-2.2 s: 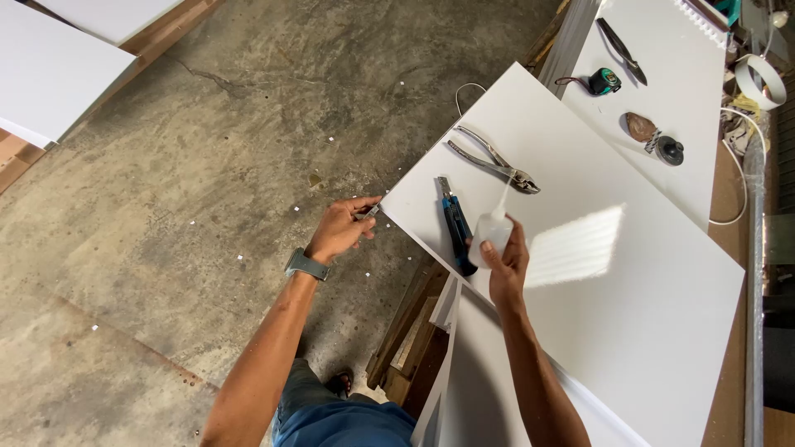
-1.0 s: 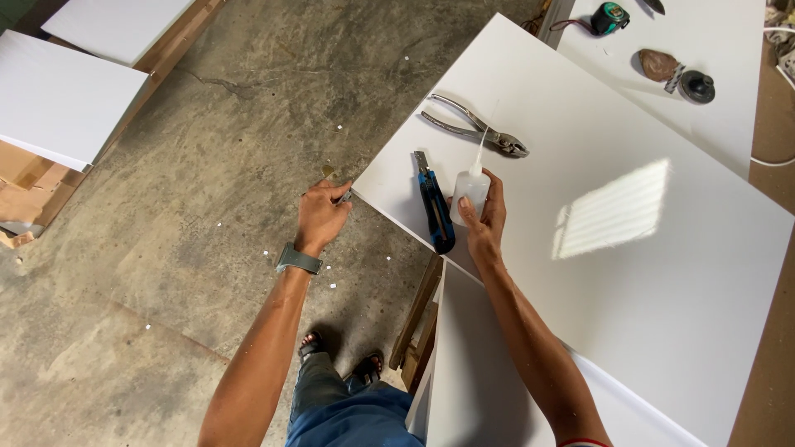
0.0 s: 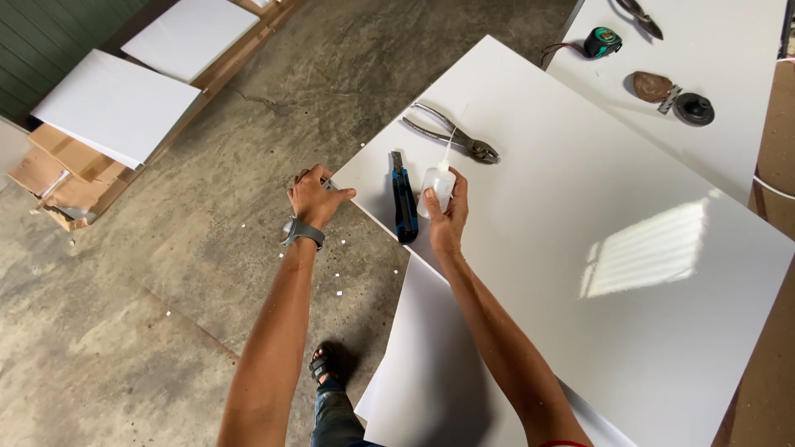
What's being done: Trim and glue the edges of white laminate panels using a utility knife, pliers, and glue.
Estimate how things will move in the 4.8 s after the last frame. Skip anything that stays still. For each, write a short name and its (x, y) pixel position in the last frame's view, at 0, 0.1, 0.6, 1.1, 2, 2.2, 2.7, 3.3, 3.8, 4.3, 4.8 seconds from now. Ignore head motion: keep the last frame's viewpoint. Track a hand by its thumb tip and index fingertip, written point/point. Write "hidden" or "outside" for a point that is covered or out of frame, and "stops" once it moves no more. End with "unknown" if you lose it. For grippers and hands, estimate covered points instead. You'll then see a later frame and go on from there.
small notched metal strip: (329, 185) (328, 185) (324, 182) hidden hidden hidden hidden hidden hidden hidden (327, 168)
left hand: (354, 195)/(333, 179) (354, 197)/(333, 180) (349, 192)/(329, 179) (347, 185)/(328, 178) (345, 185)/(330, 174) (345, 184)/(329, 165) (345, 182)/(327, 163) (343, 182)/(324, 162) (342, 180)/(327, 164) (343, 182)/(326, 179) (343, 185)/(339, 172)

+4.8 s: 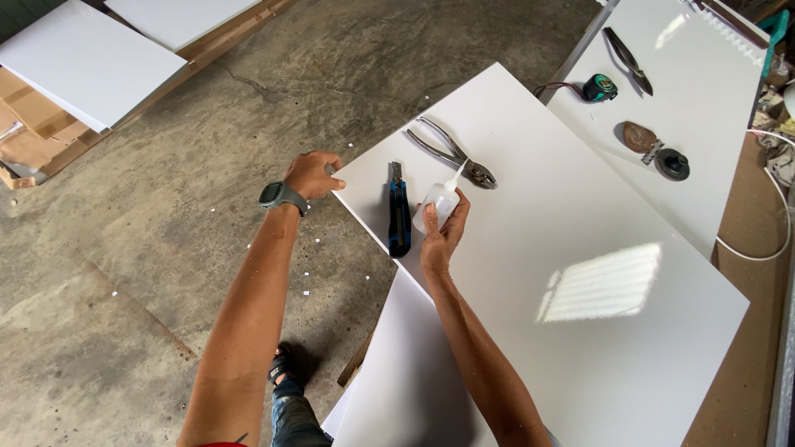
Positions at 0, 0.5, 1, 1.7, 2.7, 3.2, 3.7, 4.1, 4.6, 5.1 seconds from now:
translucent glue bottle: (436, 207) (435, 207) (453, 206) (449, 214) stops
blue and black utility knife: (397, 211) (397, 211) (397, 211) (397, 211) (397, 211) (397, 211) (400, 196) (339, 233) (330, 220) (332, 214)
small notched metal strip: (329, 169) hidden hidden hidden (291, 201) (315, 189) stops
left hand: (343, 188)/(340, 174) (343, 186)/(327, 183) (345, 187)/(329, 181) (351, 174)/(348, 158) (318, 181)/(325, 175) (311, 201)/(320, 185) (308, 200)/(310, 188) (307, 198)/(305, 189) stops
right hand: (430, 204)/(448, 189) (429, 204)/(448, 188) (431, 204)/(465, 201) (443, 258)/(523, 236) (524, 299)/(561, 292) (430, 303)/(441, 281) (388, 215)/(410, 209) (327, 251)/(335, 244) (324, 234)/(326, 225) (323, 221)/(331, 223)

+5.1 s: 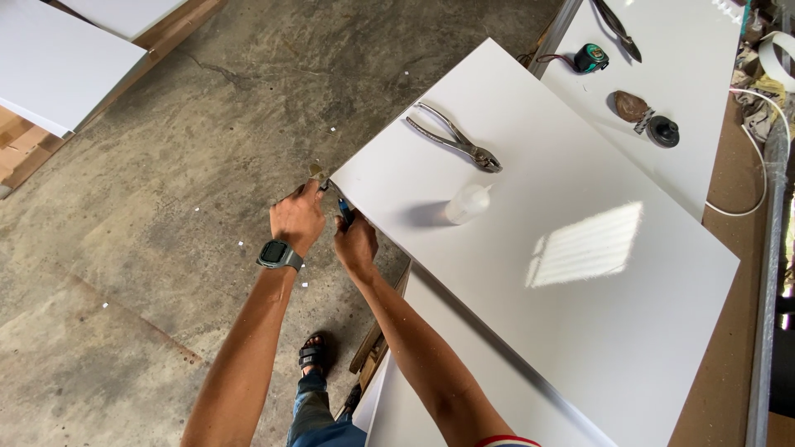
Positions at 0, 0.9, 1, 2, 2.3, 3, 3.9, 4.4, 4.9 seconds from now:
blue and black utility knife: (344, 210) (336, 216) (339, 239) (344, 213) (343, 212) (340, 228) (341, 208) stops
right hand: (338, 219)/(345, 219) (333, 235)/(337, 238) (326, 238)/(329, 246) (332, 217)/(340, 223) (333, 216)/(340, 216) (339, 226)/(341, 234) (336, 212)/(338, 221) (331, 211)/(335, 217) (329, 210)/(336, 217)

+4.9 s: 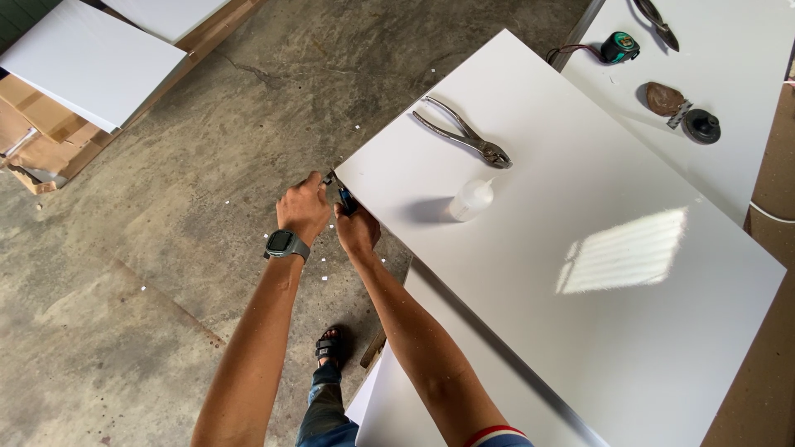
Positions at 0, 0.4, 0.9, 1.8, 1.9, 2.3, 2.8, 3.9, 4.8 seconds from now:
blue and black utility knife: (347, 201) (346, 201) (346, 202) (344, 221) (355, 220) (396, 198) stops
left hand: (322, 188)/(320, 181) (319, 190)/(320, 182) (318, 192)/(319, 183) (327, 190)/(331, 172) (341, 190)/(341, 168) (358, 198)/(352, 157) (359, 195)/(352, 159) (327, 178)/(333, 173) (324, 197)/(334, 179)
right hand: (337, 206)/(345, 212) (339, 208)/(343, 211) (340, 209)/(344, 211) (328, 227)/(327, 233) (342, 228)/(340, 227) (380, 196)/(383, 200) (384, 191)/(387, 195) (383, 195)/(387, 201) (380, 200)/(384, 199)

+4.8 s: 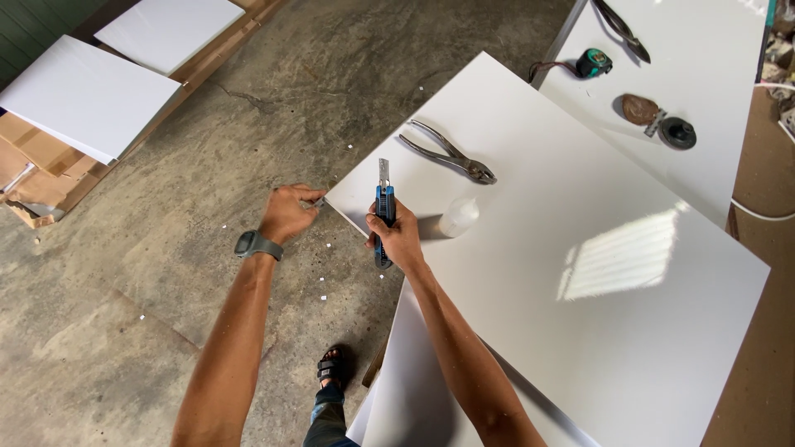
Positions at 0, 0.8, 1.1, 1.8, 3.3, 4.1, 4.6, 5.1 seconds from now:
blue and black utility knife: (384, 212) (358, 199) (357, 201) (347, 200) (351, 198) (408, 206) (405, 202) (405, 200)
small notched metal strip: (312, 202) (317, 234) (316, 236) (310, 234) (307, 226) (343, 216) (332, 215) (339, 222)
left hand: (313, 212)/(323, 195) (324, 232)/(325, 217) (327, 232)/(329, 218) (323, 241)/(328, 219) (314, 241)/(320, 234) (369, 214)/(362, 200) (364, 208)/(345, 210) (365, 209)/(341, 212)
right hand: (367, 214)/(371, 214) (352, 217)/(334, 170) (349, 219)/(339, 154) (336, 211)/(332, 181) (340, 206)/(333, 175) (392, 216)/(390, 183) (392, 213)/(391, 178) (395, 178)/(388, 171)

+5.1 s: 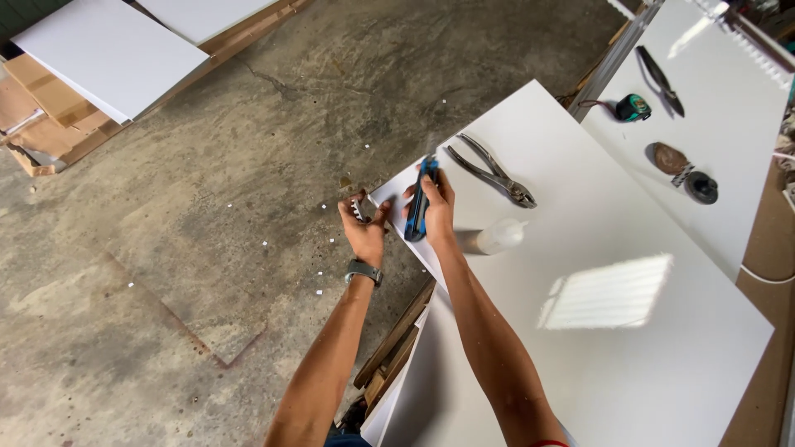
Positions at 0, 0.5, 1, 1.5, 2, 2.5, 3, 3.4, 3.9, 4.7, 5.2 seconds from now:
translucent glue bottle: (499, 237) (499, 237) (499, 237) (499, 237) (508, 238) (393, 287) (360, 278) (360, 270) (362, 270) stops
blue and black utility knife: (421, 199) (388, 155) (453, 188) (453, 229) stops
small notched metal strip: (358, 210) (361, 213) (360, 214) (358, 210) (363, 209) (358, 211) (285, 290) (240, 385) (239, 393) (304, 257) (342, 191)
left hand: (385, 201)/(362, 199) (391, 206)/(355, 192) (395, 212)/(374, 197) (393, 210)/(374, 199) (395, 208)/(376, 198) (382, 211)/(370, 192) (301, 288)/(303, 279) (249, 382)/(249, 381) (248, 386)/(240, 388) (307, 259)/(311, 256) (340, 206)/(342, 190)
right hand: (425, 176)/(418, 168) (372, 146)/(378, 135) (431, 195)/(452, 180) (434, 253)/(460, 225) (483, 237)/(526, 233) (393, 285)/(407, 262) (352, 268)/(365, 264) (357, 258)/(362, 256) (364, 255)/(362, 254) (364, 249)/(358, 252) (370, 249)/(365, 253)

